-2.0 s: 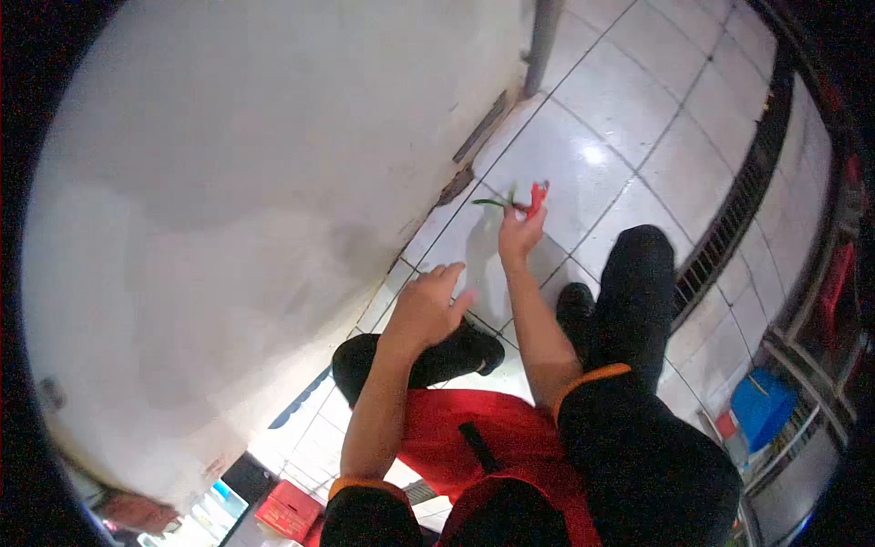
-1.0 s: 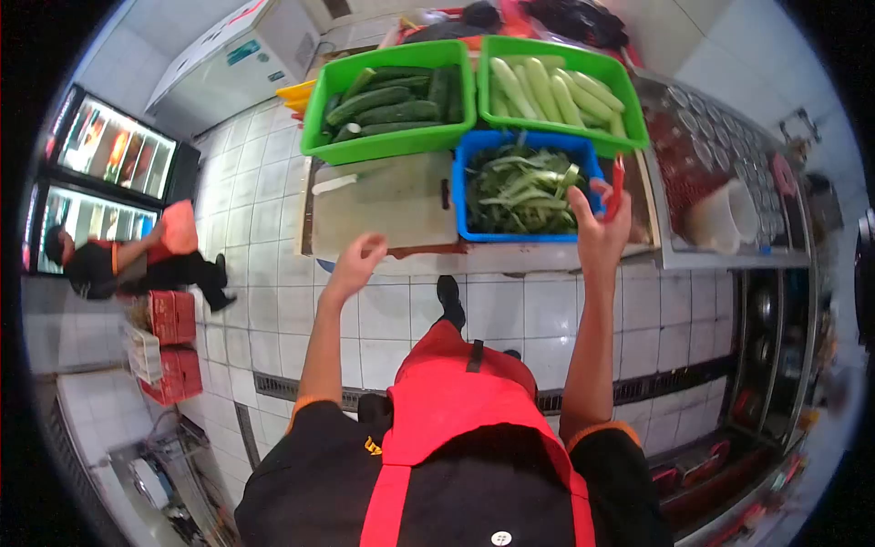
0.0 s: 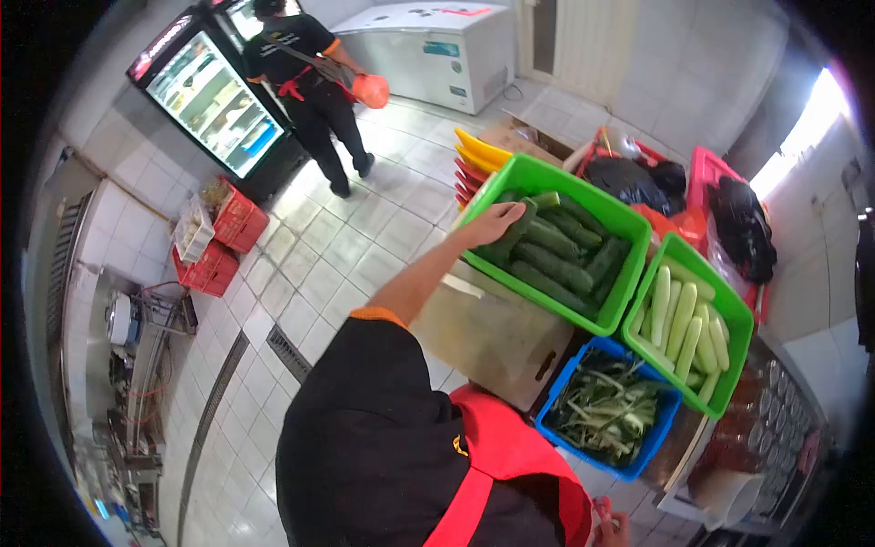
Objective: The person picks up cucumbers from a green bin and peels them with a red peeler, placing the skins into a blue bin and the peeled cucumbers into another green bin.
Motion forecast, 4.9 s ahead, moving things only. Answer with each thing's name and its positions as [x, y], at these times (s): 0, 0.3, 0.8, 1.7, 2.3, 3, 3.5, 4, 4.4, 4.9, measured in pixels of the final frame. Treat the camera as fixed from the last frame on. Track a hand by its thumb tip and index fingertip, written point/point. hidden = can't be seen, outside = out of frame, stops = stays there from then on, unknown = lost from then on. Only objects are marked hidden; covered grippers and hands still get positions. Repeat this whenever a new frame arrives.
red peeler: [603, 514] [667, 429] [662, 405] [657, 387] [655, 422] [674, 402] [680, 403] [609, 468] [681, 400] [624, 435]
cucumber: [510, 232] [597, 270] [637, 362] [620, 383] [617, 393] [604, 408] [606, 399] [603, 368] [623, 414] [591, 360]
left hand: [522, 203]/[527, 210] [598, 206]/[615, 242] [635, 311]/[652, 340] [638, 335]/[646, 356] [629, 353]/[638, 372] [631, 384]/[636, 371] [625, 377]/[626, 362] [587, 331]/[617, 335] [633, 375]/[648, 384] [577, 327]/[601, 334]
right hand: [604, 519]/[607, 498] [660, 442]/[665, 437] [646, 396]/[662, 396] [659, 409]/[662, 403] [657, 436]/[660, 428] [682, 410]/[681, 402] [689, 414]/[689, 406] [619, 474]/[618, 471] [682, 417]/[686, 408] [631, 445]/[631, 443]

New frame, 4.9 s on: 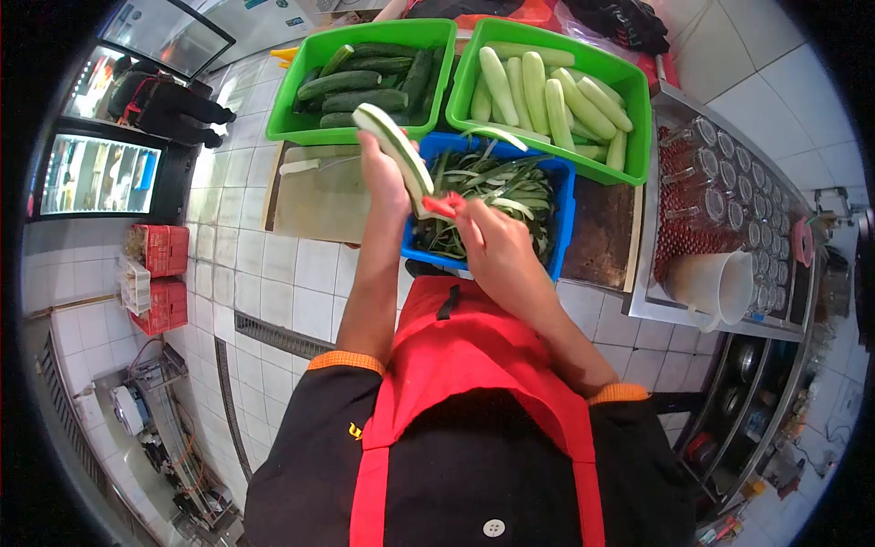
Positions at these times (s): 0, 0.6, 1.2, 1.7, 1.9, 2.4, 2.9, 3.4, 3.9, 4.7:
red peeler: [446, 206] [454, 115] [476, 203] [474, 126] [464, 129] [469, 169] [444, 197] [457, 141] [481, 158] [476, 210]
cucumber: [401, 155] [440, 182] [419, 151] [436, 182] [430, 179] [426, 168] [401, 161] [438, 179] [449, 176] [416, 164]
left hand: [358, 128]/[400, 125] [412, 132]/[439, 130] [380, 109]/[426, 117] [417, 127]/[457, 145] [408, 127]/[447, 140] [387, 119]/[436, 121] [354, 129]/[398, 123] [407, 127]/[446, 127] [423, 127]/[459, 141] [384, 118]/[428, 121]
right hand: [464, 216]/[469, 215] [471, 138]/[470, 126] [500, 209]/[502, 206] [498, 134]/[496, 128] [487, 144]/[488, 143] [493, 187]/[496, 184] [467, 214]/[465, 209] [477, 150]/[477, 144] [503, 173]/[503, 167] [503, 222]/[503, 221]

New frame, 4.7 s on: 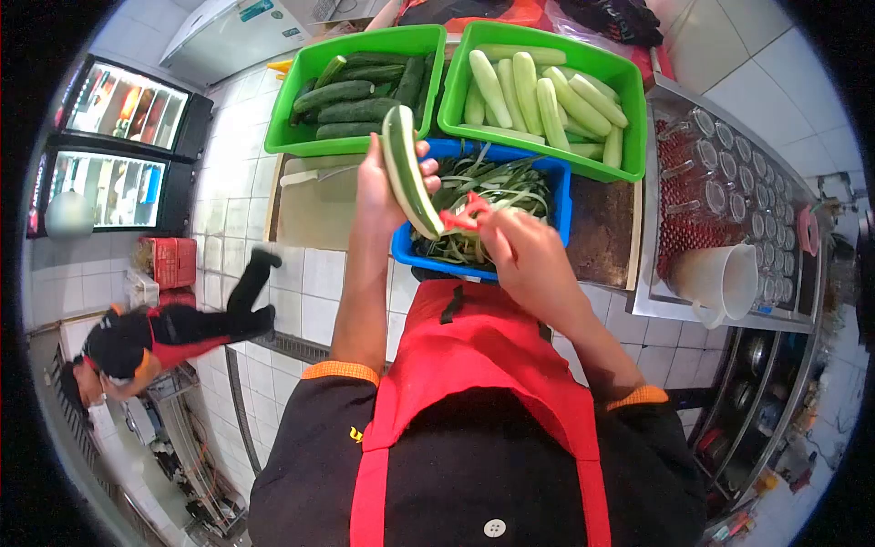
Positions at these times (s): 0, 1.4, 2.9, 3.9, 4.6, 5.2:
red peeler: [465, 216] [475, 259] hidden [429, 99] [449, 157] [463, 199]
cucumber: [406, 172] [418, 148] [367, 164] [426, 166] [418, 164] [405, 171]
left hand: [373, 129]/[415, 130] [369, 135]/[403, 129] [308, 165]/[343, 150] [380, 131]/[430, 123] [383, 128]/[420, 128] [369, 135]/[412, 131]
right hand: [492, 227]/[492, 226] [484, 260]/[480, 250] [473, 189]/[471, 188] [453, 119]/[448, 99] [472, 182]/[466, 166] [492, 214]/[488, 205]

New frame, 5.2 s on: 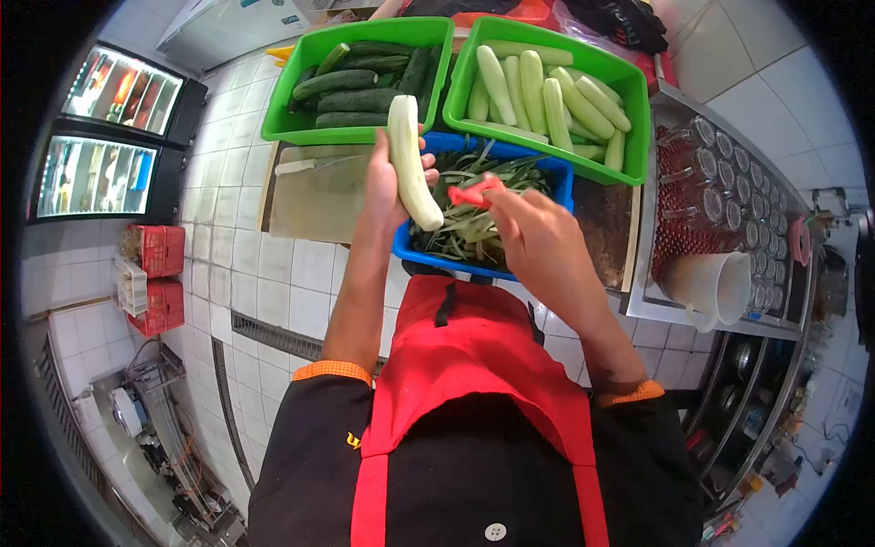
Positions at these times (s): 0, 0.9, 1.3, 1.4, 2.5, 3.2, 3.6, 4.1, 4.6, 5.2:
red peeler: [474, 196] [491, 221] [537, 239] [555, 228] [575, 220] [608, 219] [497, 113] hidden hidden [412, 109]
cucumber: [409, 164] [422, 122] [527, 111] stops
cucumber: [335, 82] [335, 82] [335, 82] [335, 82] [335, 82] [341, 46] [409, 106] [333, 224] [304, 238] [404, 181]
left hand: [375, 125]/[420, 123] [395, 84]/[433, 85] [474, 80]/[478, 79] [497, 145]/[502, 126] [420, 106]/[427, 92] [338, 52]/[327, 49] [377, 82]/[430, 85] [298, 190]/[318, 166] [252, 211]/[281, 170] [371, 137]/[414, 126]
right hand: [504, 212]/[500, 203] [508, 230]/[504, 221] [548, 224]/[535, 234] [574, 222]/[557, 232] [557, 232]/[566, 212] [613, 228]/[603, 219] [511, 136]/[509, 113] [405, 138]/[385, 108] [399, 154]/[385, 130] [445, 134]/[435, 104]

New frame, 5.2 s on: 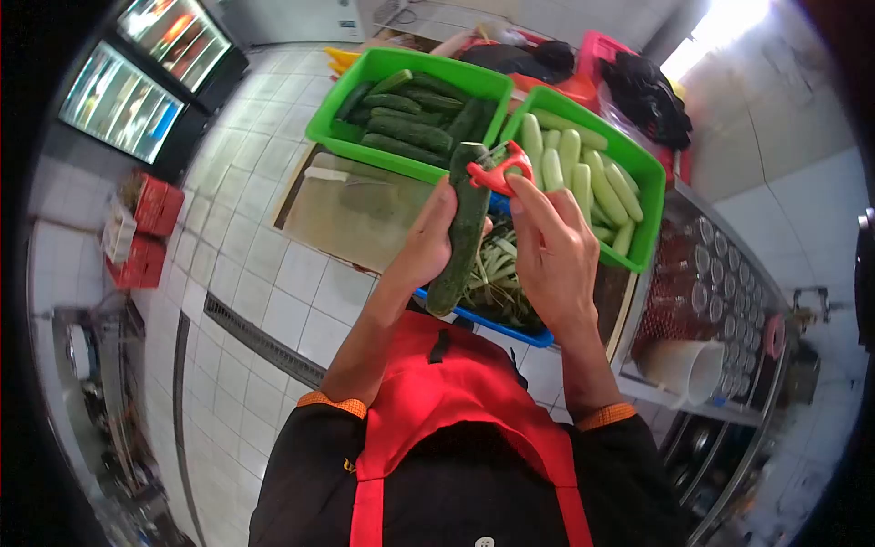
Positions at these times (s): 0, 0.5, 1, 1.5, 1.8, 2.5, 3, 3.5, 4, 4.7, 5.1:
red peeler: [499, 172] [522, 181] [510, 223] [563, 256] [568, 251] [557, 206] [561, 208] [479, 280] [548, 190] [518, 240] [509, 202]
cucumber: [461, 230] [470, 231] [488, 273] [510, 294] [508, 284] [519, 253] [518, 236] [457, 188] [501, 233] [465, 217] [476, 226]
left hand: [444, 180]/[478, 181] [464, 190]/[482, 181] [466, 173]/[491, 176] [523, 272]/[491, 262] [509, 255]/[515, 261] [517, 236]/[526, 221] [514, 222]/[520, 202] [426, 152]/[461, 157] [486, 198]/[504, 205] [438, 175]/[474, 184] [455, 184]/[480, 195]
right hand: [521, 204]/[520, 176] [535, 216]/[539, 192] [522, 247]/[526, 226] [563, 265]/[557, 256] [574, 267]/[566, 255] [568, 232]/[571, 215] [571, 232]/[573, 216] [494, 301]/[492, 288] [560, 215]/[560, 198] [529, 266]/[528, 253] [520, 226]/[521, 212]

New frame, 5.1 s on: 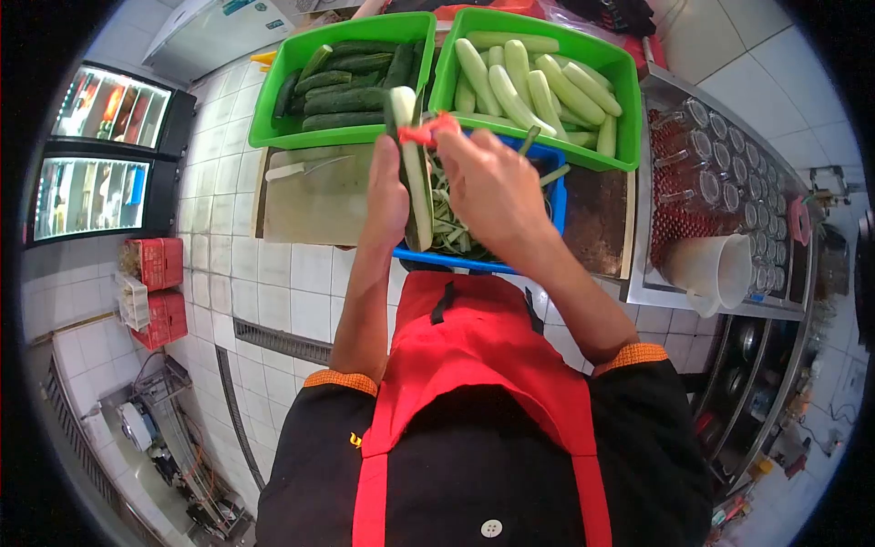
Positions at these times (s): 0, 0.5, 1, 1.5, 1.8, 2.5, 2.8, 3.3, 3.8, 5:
red peeler: [429, 133] [461, 157] [423, 178] [445, 96] [416, 145] [416, 111] [396, 112] [428, 234] [398, 151] [444, 132]
cucumber: [410, 170] [406, 165] [390, 156] [415, 169] [403, 169] [399, 182] [393, 197] [362, 164] [391, 177] [444, 198]
left hand: [379, 136]/[416, 137] [371, 116]/[416, 121] [349, 115]/[391, 113] [380, 127]/[422, 132] [365, 129]/[401, 132] [365, 125]/[412, 125] [359, 135]/[402, 138] [314, 130]/[354, 120] [342, 131]/[386, 128] [410, 139]/[439, 127]
right hand: [452, 154]/[448, 139] [488, 176]/[482, 161] [449, 199]/[442, 185] [469, 119]/[465, 109] [441, 170]/[439, 159] [445, 132]/[443, 125] [426, 129]/[430, 125] [455, 242]/[448, 229] [421, 171]/[422, 159] [466, 155]/[463, 141]

